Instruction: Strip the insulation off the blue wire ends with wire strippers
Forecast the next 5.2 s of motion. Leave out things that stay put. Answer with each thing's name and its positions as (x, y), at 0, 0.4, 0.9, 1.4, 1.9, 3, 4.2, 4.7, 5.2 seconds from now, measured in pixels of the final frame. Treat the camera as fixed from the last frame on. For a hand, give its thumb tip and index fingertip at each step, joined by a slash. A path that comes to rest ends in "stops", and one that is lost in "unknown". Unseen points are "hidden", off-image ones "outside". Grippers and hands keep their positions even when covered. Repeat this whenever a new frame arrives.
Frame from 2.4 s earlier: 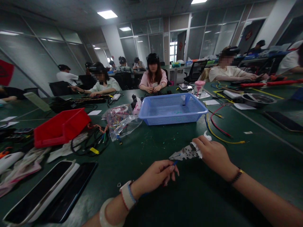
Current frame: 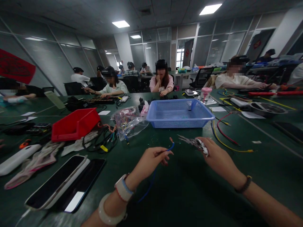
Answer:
wire strippers with white-wrapped handles: (199, 144) (197, 148) (196, 150) (195, 151) (196, 161) (196, 167) (193, 168) (189, 168) (186, 167)
blue wire: (155, 172) (156, 174) (155, 178) (161, 182) (161, 183) (159, 179) (157, 177) (157, 174) (154, 168)
left hand: (170, 153)/(173, 154) (170, 154)/(172, 157) (174, 157)/(175, 163) (175, 162)/(176, 165) (176, 163)/(177, 170) (175, 158)/(178, 163) (172, 155)/(176, 162) (170, 154)/(173, 159) (163, 146)/(164, 150)
right hand: (205, 149)/(196, 140) (207, 152)/(197, 141) (208, 153)/(198, 143) (207, 154)/(197, 145) (194, 166)/(195, 170) (193, 178)/(192, 183) (189, 176)/(190, 184) (187, 174)/(183, 182) (186, 174)/(174, 176)

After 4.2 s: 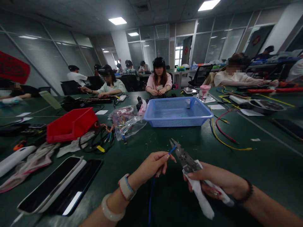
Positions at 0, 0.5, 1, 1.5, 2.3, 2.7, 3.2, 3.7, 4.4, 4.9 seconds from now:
wire strippers with white-wrapped handles: (191, 168) (187, 168) (184, 167) (202, 141) (192, 151) stops
blue wire: (155, 177) (155, 175) (151, 168) (150, 174) (151, 186) (153, 186) (155, 183) stops
left hand: (170, 155)/(174, 161) (168, 153)/(171, 159) (161, 145)/(162, 149) (165, 148)/(168, 152) (172, 157)/(175, 161) (172, 157)/(176, 161) (172, 157)/(176, 160) (173, 157)/(178, 162) stops
right hand: (187, 176)/(188, 184) (185, 174)/(181, 182) (184, 174)/(173, 176) (197, 148)/(190, 142) (201, 156)/(189, 139) (201, 157)/(188, 138) (200, 156)/(187, 141) (200, 153)/(190, 142) (199, 153)/(191, 144) (200, 155)/(190, 142)

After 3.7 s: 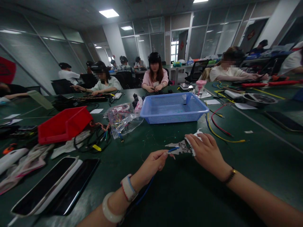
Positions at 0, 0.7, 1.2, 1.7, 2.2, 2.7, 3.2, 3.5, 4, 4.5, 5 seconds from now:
blue wire: (153, 177) (154, 178) (153, 179) (153, 180) (153, 179) (154, 178) (155, 178) (157, 180) (162, 183) stops
left hand: (169, 152)/(175, 156) (169, 152)/(174, 157) (169, 153)/(174, 157) (169, 153)/(174, 155) (169, 153)/(174, 157) (170, 153)/(174, 159) (170, 153)/(174, 159) (171, 156)/(179, 161) (176, 166)/(180, 170) (181, 169)/(184, 172) (179, 168)/(183, 170)
right hand: (196, 147)/(186, 137) (195, 148)/(187, 138) (196, 149)/(186, 137) (196, 150)/(185, 138) (194, 148)/(187, 140) (192, 147)/(189, 144) (193, 147)/(190, 144) (195, 145)/(188, 138) (197, 149)/(184, 136) (196, 152)/(182, 136) (192, 150)/(183, 140)

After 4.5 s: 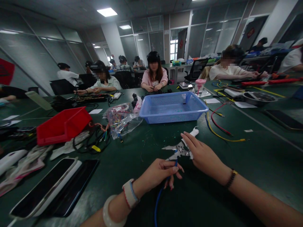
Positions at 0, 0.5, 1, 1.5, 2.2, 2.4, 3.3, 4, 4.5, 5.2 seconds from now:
wire strippers with white-wrapped handles: (185, 148) (183, 149) (184, 149) (190, 146) (191, 146) (191, 146) (193, 146) (192, 147) (199, 135) (201, 97)
left hand: (181, 169)/(184, 172) (179, 168)/(183, 170) (179, 167)/(183, 170) (178, 164)/(181, 169) (176, 164)/(181, 171) (176, 164)/(181, 170) (176, 164)/(181, 170) (176, 164)/(181, 171) (177, 164)/(181, 171) (174, 161)/(179, 167)
right hand: (196, 152)/(182, 136) (192, 149)/(183, 140) (189, 147)/(187, 146) (196, 142)/(191, 138) (197, 143)/(189, 138) (196, 142)/(191, 139) (198, 143)/(191, 139) (197, 145)/(191, 140) (206, 135)/(200, 130) (208, 94)/(206, 93)

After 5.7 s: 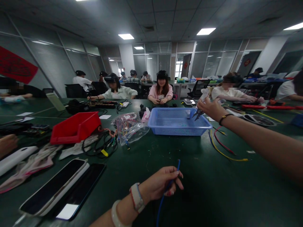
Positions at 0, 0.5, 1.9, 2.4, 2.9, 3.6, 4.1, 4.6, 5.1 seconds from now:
wire strippers with white-wrapped handles: (202, 108) (202, 130) (198, 158) (196, 160) (195, 161) stops
blue wire: (166, 190) (164, 186) (179, 157) (175, 163) (178, 167) (180, 168) (182, 170) (182, 170) (177, 167)
left hand: (180, 173)/(182, 177) (174, 163)/(178, 164) (181, 159)/(181, 164) (190, 179)/(179, 163) (189, 176)/(182, 173) (190, 176)/(185, 174) (190, 179)/(186, 175) (188, 178)/(185, 177) (186, 175)/(181, 174)
right hand: (204, 107)/(198, 105) (204, 135)/(201, 126) (193, 160)/(184, 159) (190, 159)/(184, 159) (190, 160)/(182, 162) (190, 159)/(182, 163) (189, 160)/(183, 162) (190, 160)/(184, 164) (188, 162)/(182, 162)

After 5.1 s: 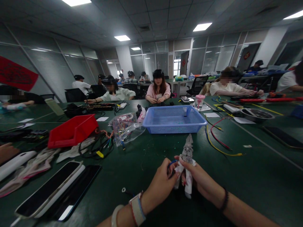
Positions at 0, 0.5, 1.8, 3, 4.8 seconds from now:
wire strippers with white-wrapped handles: (187, 159) (195, 151) (199, 148) (194, 152) (199, 164)
blue wire: (170, 165) (169, 161) (167, 176) (169, 169) (171, 160)
left hand: (179, 172)/(174, 172) (172, 161)/(173, 167) (174, 163)/(175, 177) (174, 164)/(175, 177) (172, 162)/(175, 171)
right hand: (180, 160)/(176, 160) (187, 152)/(185, 154) (189, 152)/(188, 149) (203, 154)/(193, 143) (196, 172)/(202, 178)

